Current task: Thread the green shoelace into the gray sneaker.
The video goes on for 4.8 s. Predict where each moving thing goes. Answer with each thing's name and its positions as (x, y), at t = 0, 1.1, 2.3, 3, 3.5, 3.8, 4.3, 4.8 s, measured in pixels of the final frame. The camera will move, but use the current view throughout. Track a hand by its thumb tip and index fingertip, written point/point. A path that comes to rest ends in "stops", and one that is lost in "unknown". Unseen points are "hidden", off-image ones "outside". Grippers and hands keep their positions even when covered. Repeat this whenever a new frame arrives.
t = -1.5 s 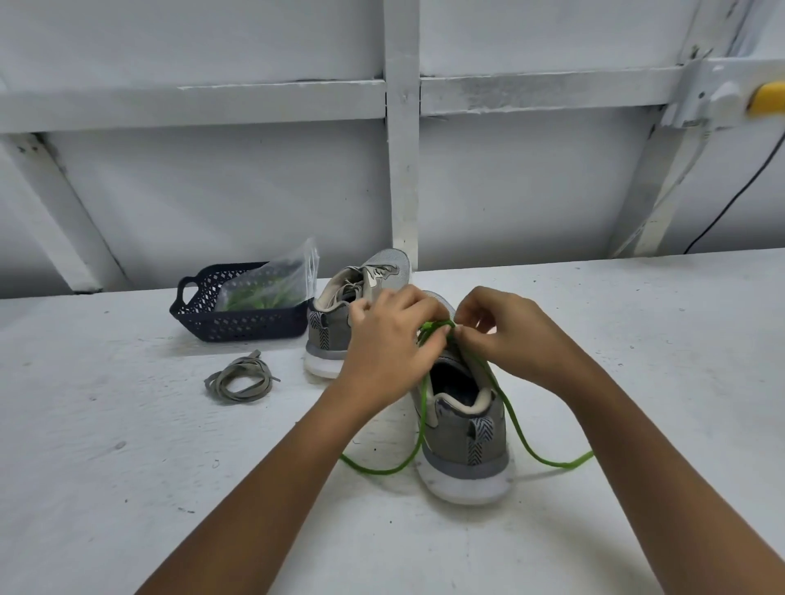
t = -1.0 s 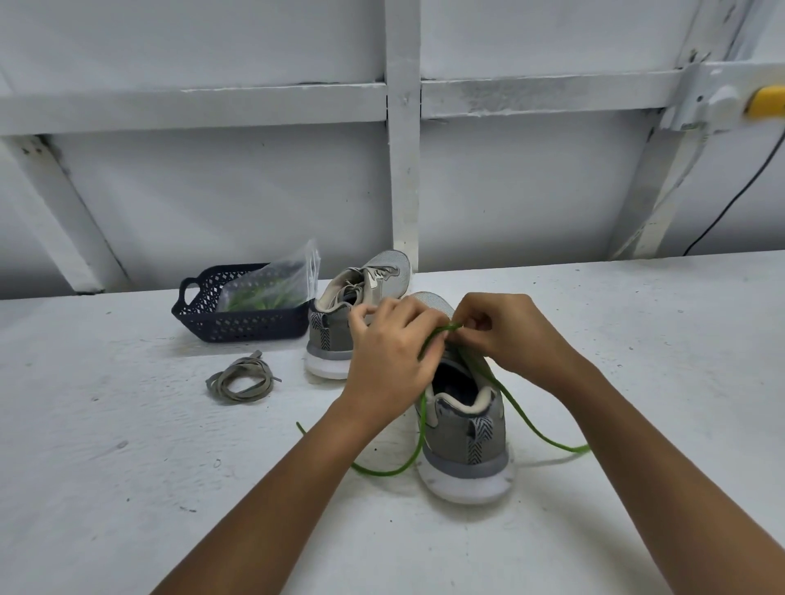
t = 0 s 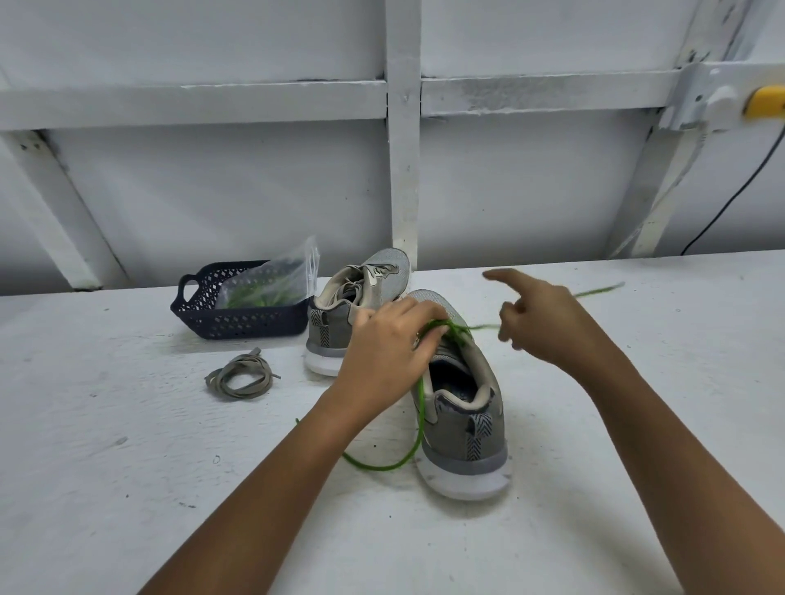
green shoelace: (454, 329) (444, 325) (455, 311) (442, 317) (434, 324) (432, 324) (445, 330) (438, 347)
left hand: (447, 323)/(446, 322) (408, 277)/(427, 293) (450, 304)/(460, 286) (435, 300)/(451, 305) (368, 316)/(379, 322) (361, 311)/(374, 322) (418, 325)/(420, 324) (422, 389)/(386, 404)
right hand: (507, 299)/(478, 272) (485, 271)/(468, 290) (460, 282)/(458, 305) (452, 301)/(452, 320) (493, 321)/(489, 345) (493, 320)/(488, 344) (461, 317)/(447, 303) (466, 369)/(447, 380)

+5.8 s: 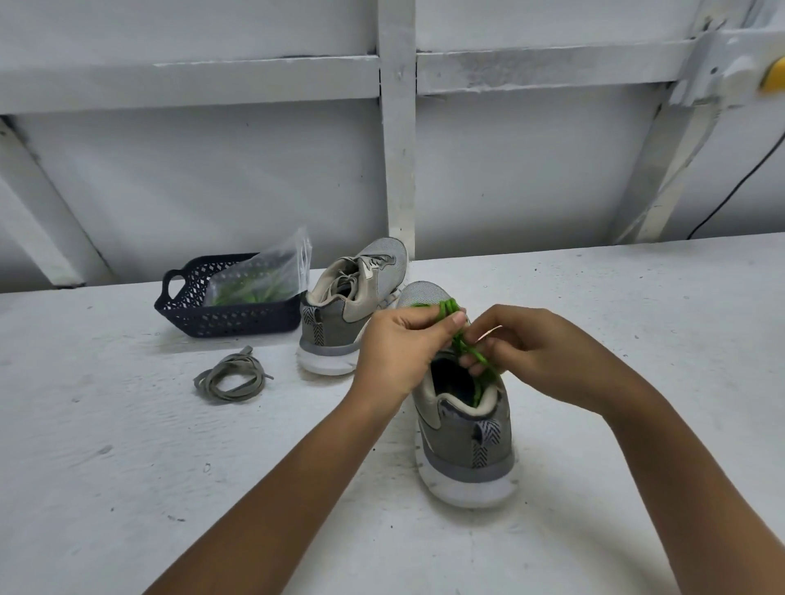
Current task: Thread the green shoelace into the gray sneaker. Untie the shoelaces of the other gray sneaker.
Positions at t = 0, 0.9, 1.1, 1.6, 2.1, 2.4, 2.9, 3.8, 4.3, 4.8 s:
gray sneaker with green lace: (459, 407) (459, 407) (459, 407) (459, 407) (457, 391) (458, 320) (461, 310) (412, 307) stops
green shoelace: (456, 334) (442, 347) (445, 348) (446, 350) (448, 335) (448, 274) (450, 268) (441, 272) stops
gray sneaker with gray lace: (346, 305) (346, 305) (346, 305) (346, 305) (346, 305) (346, 305) (346, 305) (338, 309) (339, 364) (339, 413)
gray shoelace of sneaker: (361, 269) (361, 269) (361, 269) (361, 269) (361, 269) (361, 269) (361, 269) (363, 263) (356, 308) (346, 350)
left hand: (464, 316)/(470, 320) (434, 367)/(449, 364) (438, 366)/(434, 337) (450, 359)/(434, 317) (448, 360)/(424, 297) (443, 306)/(427, 260) (460, 294)/(433, 259) (329, 270)/(336, 262) (338, 324)/(362, 302) (339, 350)/(349, 354)
right hand: (487, 341)/(464, 347) (459, 367)/(439, 360) (458, 370)/(435, 370) (465, 333)/(468, 312) (464, 331)/(448, 321) (463, 275)/(450, 269) (464, 269)/(452, 274) (355, 285)/(357, 288) (364, 314)/(371, 306) (363, 366)/(364, 341)

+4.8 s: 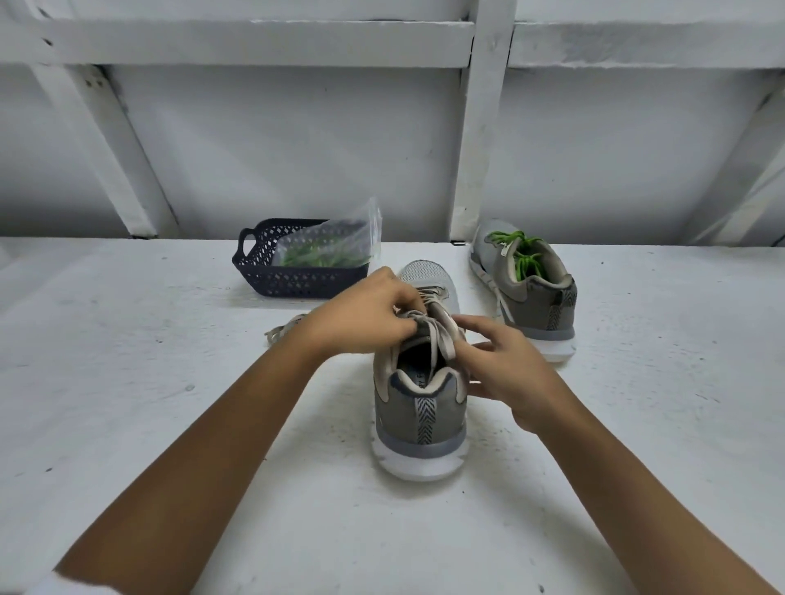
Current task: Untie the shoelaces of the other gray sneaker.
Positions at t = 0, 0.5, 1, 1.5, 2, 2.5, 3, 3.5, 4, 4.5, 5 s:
gray shoelace of sneaker: (427, 319) (414, 307) (414, 310) (417, 309) (420, 314) (419, 313) (421, 308) (413, 297) (415, 305) stops
left hand: (419, 318)/(427, 324) (395, 286)/(398, 298) (387, 290)/(390, 306) (319, 259)/(326, 273) (408, 306)/(417, 292) (356, 294)/(366, 284) (409, 334)/(408, 328) (389, 284)/(384, 295) (325, 266)/(340, 277) (348, 328)/(313, 370) (410, 349)/(401, 313)
right hand: (441, 337)/(439, 314) (448, 304)/(439, 309) (437, 312)/(440, 322) (509, 298)/(518, 305) (439, 325)/(434, 311) (498, 304)/(494, 296) (437, 330)/(424, 311) (430, 295)/(433, 307) (527, 277)/(481, 323) (481, 289)/(467, 344) (442, 304)/(442, 310)

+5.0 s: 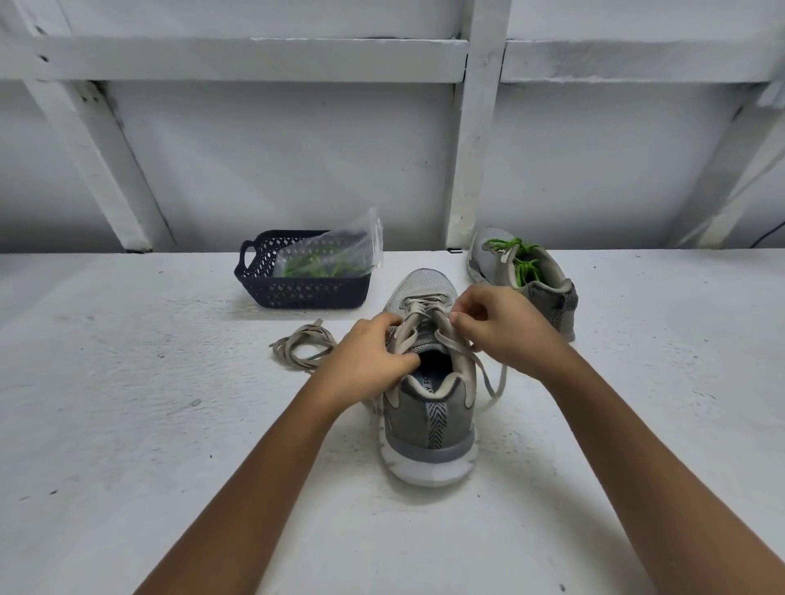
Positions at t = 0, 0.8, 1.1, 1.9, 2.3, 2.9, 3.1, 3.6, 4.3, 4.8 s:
left hand: (419, 356)/(408, 321) (413, 350)/(411, 321) (414, 352)/(410, 322) (413, 354)/(408, 323) (412, 354)/(407, 322) (420, 324)/(419, 311) (390, 316)/(409, 313) (405, 307)/(409, 316) (411, 310)/(407, 322) (371, 263)/(371, 256)
right hand: (449, 311)/(449, 317) (481, 280)/(477, 293) (465, 303)/(467, 312) (452, 318)/(452, 327) (488, 276)/(484, 293) (456, 295)/(469, 327) (439, 309)/(449, 321) (436, 328)/(451, 318) (445, 333)/(442, 315) (444, 333)/(441, 315)

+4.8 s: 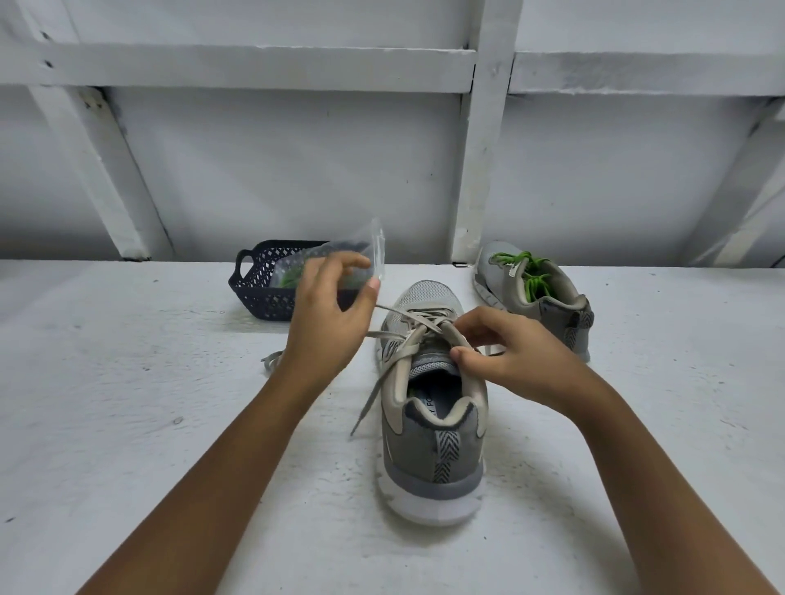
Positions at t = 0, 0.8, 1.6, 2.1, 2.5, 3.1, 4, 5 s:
left hand: (370, 272)/(370, 265) (379, 321)/(381, 311) (381, 320)/(387, 310) (423, 348)/(415, 362) (423, 377)/(414, 315) (416, 372)/(414, 320) (415, 379)/(416, 327) (414, 379)/(414, 326)
right hand: (448, 350)/(445, 331) (446, 348)/(445, 332) (464, 323)/(452, 307) (453, 374)/(454, 386) (441, 319)/(441, 329) (455, 296)/(457, 330) (473, 275)/(464, 316) (463, 292)/(463, 312)

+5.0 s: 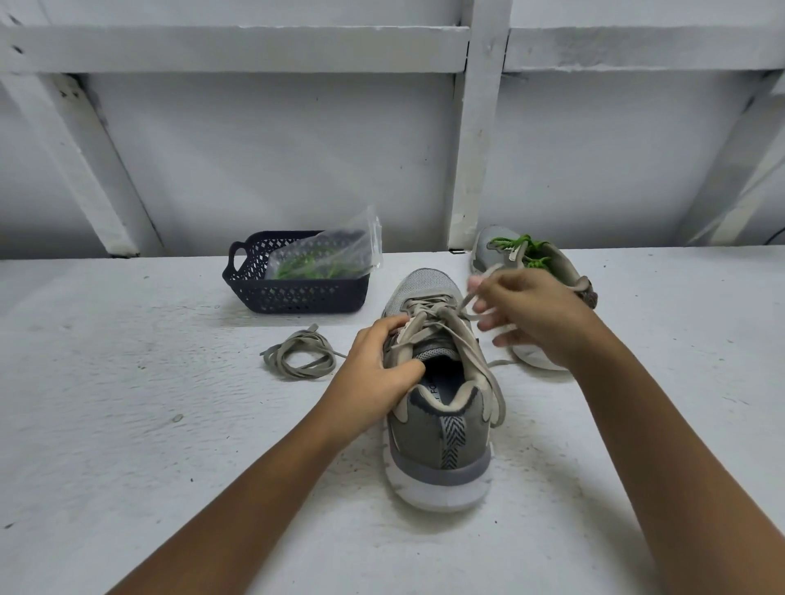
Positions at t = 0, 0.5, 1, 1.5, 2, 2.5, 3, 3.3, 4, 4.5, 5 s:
left hand: (419, 367)/(415, 314) (420, 365)/(415, 313) (411, 314)/(423, 317) (416, 282)/(420, 302) (400, 267)/(404, 280) (375, 279)/(382, 283) (410, 308)/(413, 314) (330, 263)/(340, 271) (343, 270)/(356, 276) (385, 307)/(402, 295) (428, 339)/(429, 337)
right hand: (465, 277)/(465, 297) (536, 235)/(521, 252) (455, 306)/(452, 318) (453, 318)/(449, 321) (455, 317)/(450, 320) (453, 316)/(448, 320) (455, 317)/(449, 319) (456, 319)/(449, 319) (457, 316)/(449, 319) (459, 313)/(451, 304) (445, 355)/(443, 359)

